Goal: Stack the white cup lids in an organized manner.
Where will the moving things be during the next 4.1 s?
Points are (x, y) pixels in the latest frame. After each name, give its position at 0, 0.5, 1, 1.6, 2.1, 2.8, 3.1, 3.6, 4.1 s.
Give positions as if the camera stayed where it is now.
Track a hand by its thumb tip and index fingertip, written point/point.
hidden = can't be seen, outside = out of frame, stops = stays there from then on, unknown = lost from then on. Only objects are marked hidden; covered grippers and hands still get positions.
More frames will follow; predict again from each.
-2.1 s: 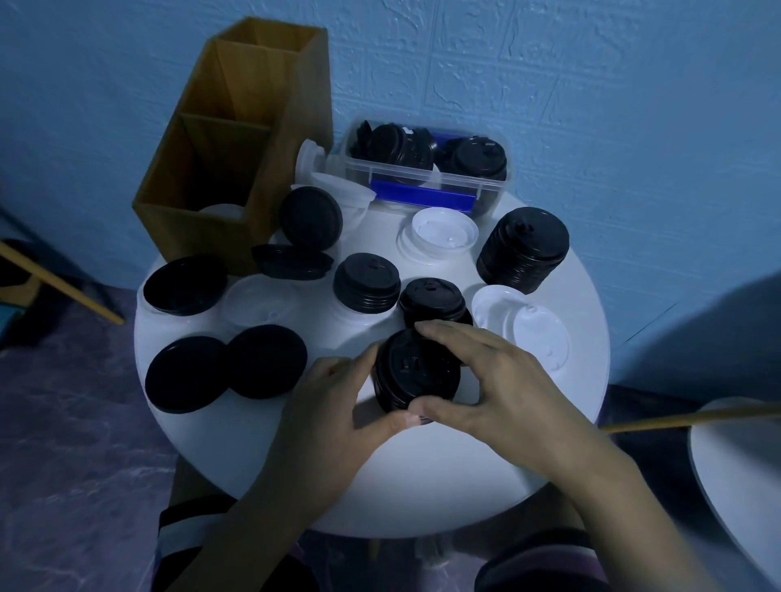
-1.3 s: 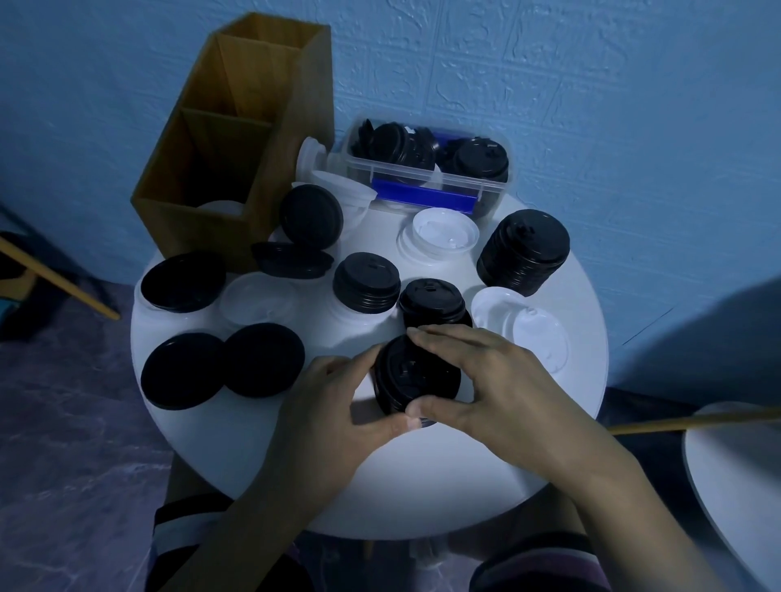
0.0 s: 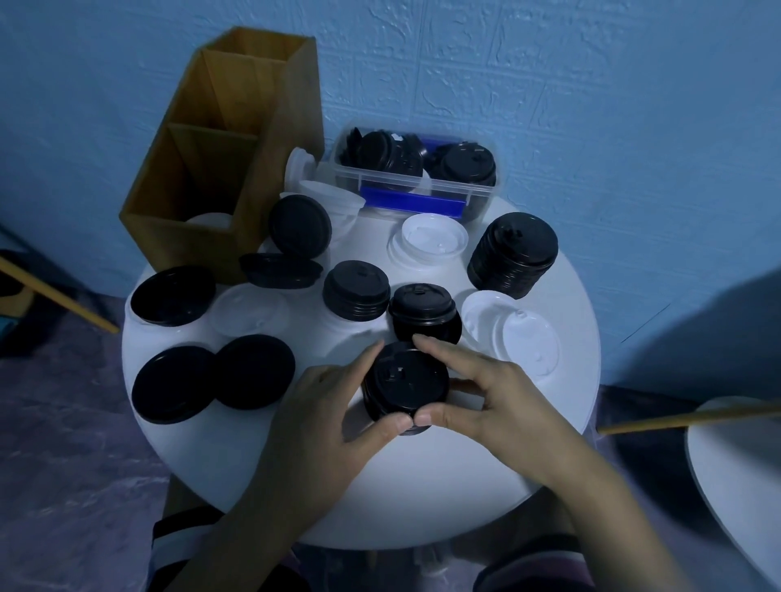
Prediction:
black cup lid: (422, 304) (422, 304) (425, 299) (414, 369) (410, 373) (410, 382) (409, 383) (398, 380) (399, 380)
left hand: (406, 423)/(383, 337) (403, 429)/(383, 341) (403, 425)/(387, 345) (402, 424)/(383, 339) (407, 430)/(384, 338) (419, 440)/(391, 374) (416, 444)/(391, 367) (415, 439)/(390, 346) (408, 441)/(388, 352)
right hand: (417, 415)/(414, 335) (442, 313)/(438, 300) (409, 308)/(428, 275) (417, 405)/(408, 339) (424, 413)/(397, 359) (414, 425)/(392, 371) (406, 422)/(400, 352) (410, 381)/(395, 346) (438, 355)/(426, 346)

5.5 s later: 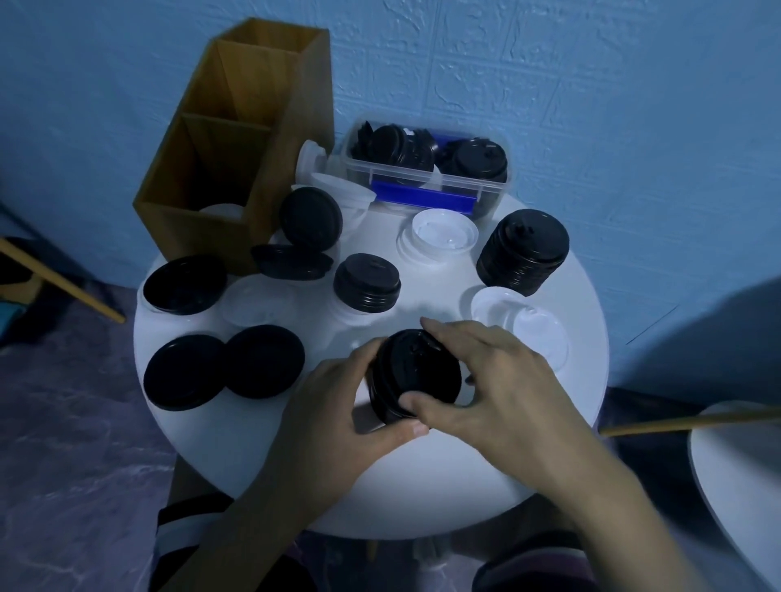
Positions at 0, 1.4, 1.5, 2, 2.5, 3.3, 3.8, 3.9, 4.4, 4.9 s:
stack of black cup lids: (405, 388) (411, 387) (412, 389) (414, 387) (401, 371) (404, 371) (408, 386) stops
black cup lid: (420, 367) (420, 372) (422, 374) (422, 371) (405, 358) (407, 359) hidden hidden hidden hidden
black cup lid: (367, 277) (367, 277) (367, 277) (367, 277) (367, 277) (421, 288) (417, 357) (416, 361) stops
left hand: (426, 433)/(403, 351) (429, 432)/(408, 347) (432, 434)/(407, 354) (431, 432)/(408, 354) (422, 417)/(405, 337) (420, 415)/(402, 336) (423, 420)/(400, 342) (425, 419)/(401, 340) (426, 422)/(403, 342) (430, 426)/(404, 346)
right hand: (407, 403)/(415, 318) (412, 412)/(393, 331) (410, 410)/(397, 325) (409, 410)/(413, 332) (421, 312)/(410, 302) (427, 313)/(418, 265) (404, 389)/(394, 335) (408, 389)/(401, 328) (410, 402)/(402, 319) (409, 404)/(403, 325)

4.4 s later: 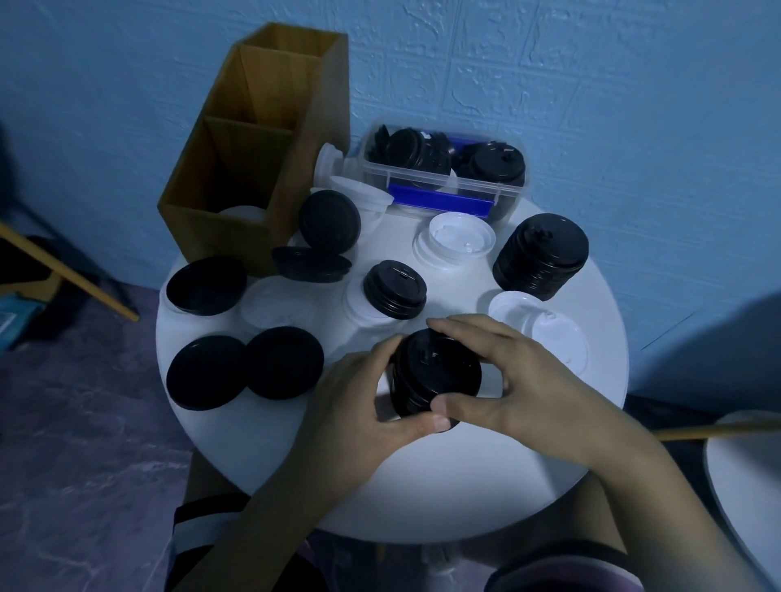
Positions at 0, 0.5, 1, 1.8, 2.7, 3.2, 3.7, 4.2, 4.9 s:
stack of black cup lids: (428, 388) (430, 388) (422, 370) (423, 373) (430, 385) (428, 384) (428, 385) (431, 384) (425, 378)
black cup lid: (439, 365) (438, 369) (426, 357) (427, 362) hidden hidden hidden hidden hidden
black cup lid: (395, 287) (395, 287) (395, 287) (441, 304) (442, 359) (440, 363) (439, 366) (439, 366) (432, 361)
left hand: (447, 427)/(423, 346) (451, 431)/(424, 349) (430, 414)/(413, 325) (429, 415)/(418, 331) (444, 419)/(428, 339) (452, 424)/(436, 352) (450, 426)/(429, 356) (448, 430)/(425, 345) (440, 421)/(419, 336)
right hand: (432, 406)/(423, 323) (430, 408)/(424, 330) (439, 319)/(425, 299) (445, 337)/(432, 266) (442, 396)/(427, 321) (427, 407)/(429, 325) (426, 410)/(427, 321) (425, 410)/(433, 321) (435, 398)/(434, 333)

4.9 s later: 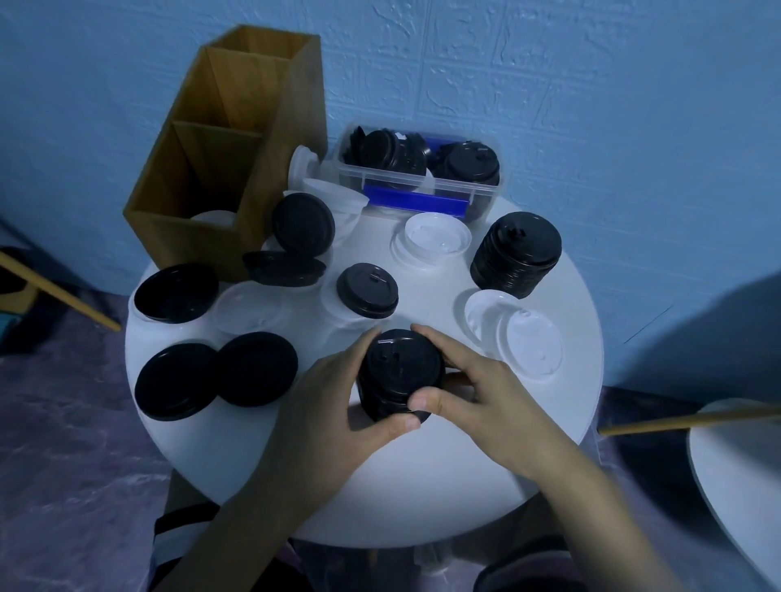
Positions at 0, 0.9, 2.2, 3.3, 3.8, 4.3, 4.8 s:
black cup lid: (367, 290) (395, 268) (412, 361) (409, 365) (412, 365) (409, 372) (422, 374)
black cup lid: (257, 369) (257, 369) (257, 369) (257, 369) (257, 369) (257, 369) (317, 343)
left hand: (415, 422)/(393, 337) (411, 418)/(386, 328) (420, 422)/(407, 355) (418, 431)/(389, 325) (412, 405)/(394, 330) (307, 390)/(284, 350) (335, 368)/(341, 324)
right hand: (407, 399)/(406, 333) (389, 290)/(399, 239) (395, 399)/(399, 318) (415, 384)/(412, 326) (420, 381)/(415, 330) (415, 412)/(419, 338) (426, 414)/(429, 345)

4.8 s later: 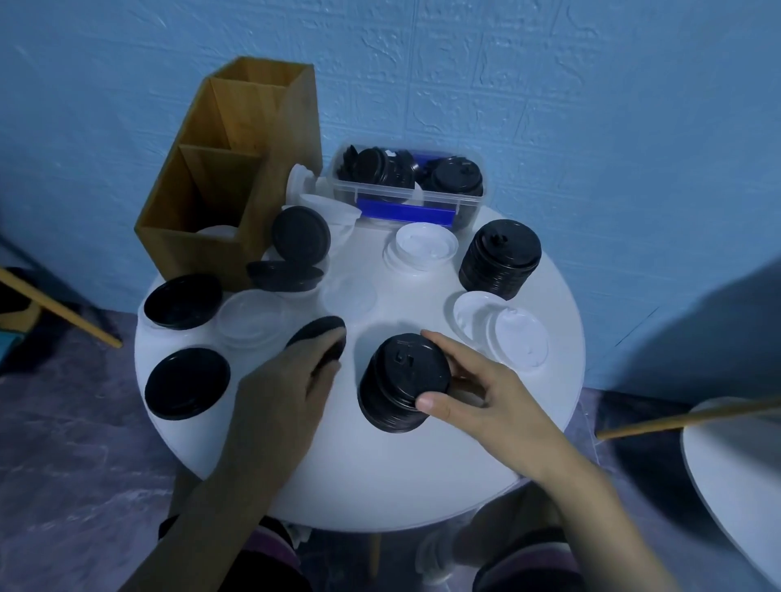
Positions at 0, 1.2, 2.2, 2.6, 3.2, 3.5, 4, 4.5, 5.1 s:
stack of black cup lids: (402, 383) (388, 388) (394, 384) (395, 385) (388, 378) (389, 378) (371, 372) (297, 369) (322, 369)
black cup lid: (316, 343) (415, 355) (401, 361) (400, 363) (394, 356) (393, 359) (373, 355) (295, 352) (321, 352)
black cup lid: (187, 383) (187, 383) (187, 383) (187, 383) (187, 383) (187, 383) (187, 383) (204, 381) (223, 364)
left hand: (333, 366)/(337, 325) (401, 441)/(381, 349) (405, 419)/(393, 354) (405, 417)/(392, 350) (396, 405)/(387, 344) (395, 406)/(386, 349) (265, 378)/(263, 352) (237, 403)/(215, 357) (285, 391)/(242, 319)
right hand: (417, 405)/(419, 341) (402, 380)/(406, 318) (401, 397)/(391, 323) (404, 397)/(381, 330) (375, 380)/(373, 322) (377, 380)/(373, 323) (369, 393)/(377, 327) (294, 391)/(302, 320) (319, 392)/(327, 317)

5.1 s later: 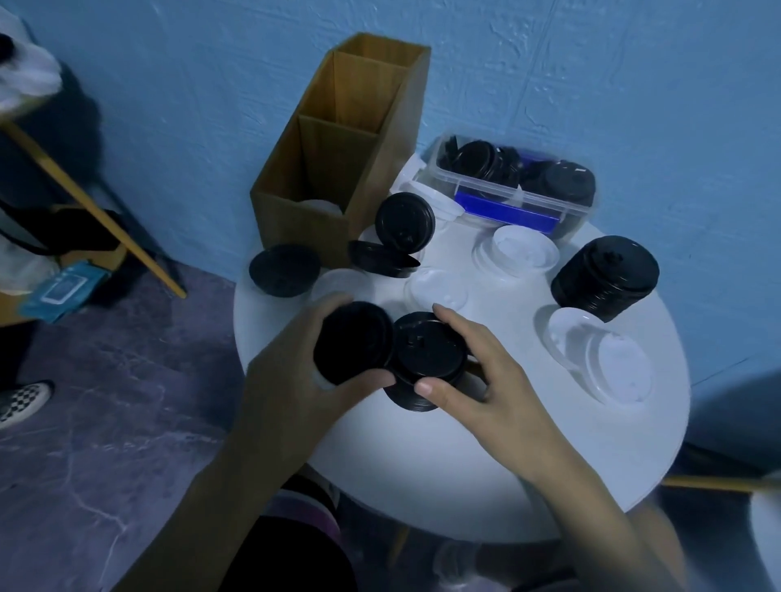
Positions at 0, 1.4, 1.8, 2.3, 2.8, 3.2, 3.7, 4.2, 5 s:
stack of black cup lids: (423, 363) (449, 373) (450, 373) (451, 372) (461, 364) (452, 354) (451, 361) (457, 376) (477, 362)
black cup lid: (354, 343) (461, 345) (459, 349) (460, 350) (469, 345) (459, 336) (458, 343) (460, 359) hidden
black cup lid: (284, 270) (284, 270) (284, 270) (284, 270) (284, 270) (288, 265) (405, 273) (465, 304) (487, 337)
left hand: (396, 379)/(356, 298) (453, 380)/(444, 311) (444, 380)/(439, 314) (446, 403)/(434, 314) (354, 308)/(343, 288) (292, 292)/(293, 284) (372, 279)/(369, 269) (430, 289)/(439, 274) (480, 388)/(476, 317)
right hand: (420, 385)/(433, 310) (462, 384)/(462, 317) (456, 388)/(468, 317) (454, 383)/(465, 327) (461, 380)/(475, 324) (453, 369)/(465, 312) (453, 383)/(466, 322) (452, 344)/(476, 260) (464, 365)/(478, 298)

